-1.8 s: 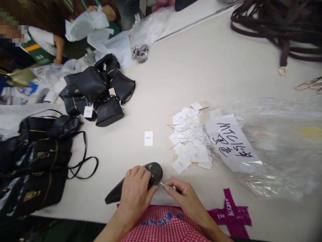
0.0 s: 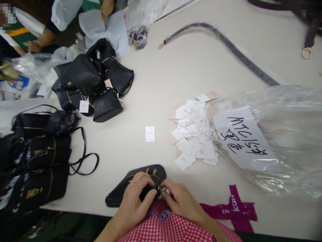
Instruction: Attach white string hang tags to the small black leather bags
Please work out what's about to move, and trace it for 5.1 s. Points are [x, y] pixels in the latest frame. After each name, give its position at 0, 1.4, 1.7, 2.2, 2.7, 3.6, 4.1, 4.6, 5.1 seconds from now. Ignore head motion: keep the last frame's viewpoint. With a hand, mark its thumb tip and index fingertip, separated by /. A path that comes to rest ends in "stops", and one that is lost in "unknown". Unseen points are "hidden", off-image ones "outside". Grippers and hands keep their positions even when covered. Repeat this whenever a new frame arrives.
small black leather bag with gold clasp: [135, 186] [138, 190] [135, 189] [132, 196] stops
white string hang tag: [166, 191] [160, 195] [160, 193] [171, 200] [173, 204] [177, 212] [179, 222] stops
left hand: [154, 191]/[155, 191] [154, 191]/[160, 198] [153, 185]/[155, 191] [166, 193]/[166, 204] [175, 220]/[179, 232] [166, 200]/[169, 208] [172, 201]/[175, 200] [170, 199]/[173, 199] [169, 198]/[175, 194]
right hand: [164, 192]/[161, 195] [161, 197]/[159, 199] [163, 196]/[160, 190] [176, 203]/[174, 196] [176, 204]/[177, 191] [176, 200]/[177, 199] stops

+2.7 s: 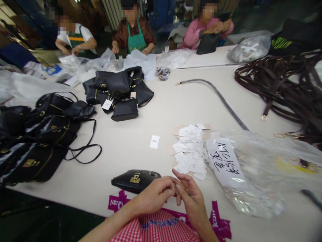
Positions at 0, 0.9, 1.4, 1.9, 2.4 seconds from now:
white string hang tag: [172, 186] [175, 192] [175, 200] stops
left hand: [175, 193]/[177, 200] [169, 181]/[170, 187] [173, 183]/[175, 183] [171, 183]/[173, 183] [169, 183]/[174, 181]
right hand: [177, 184]/[177, 179] [175, 184]/[174, 187] [175, 182]/[173, 188] [176, 182]/[175, 187] [176, 181]/[175, 186]

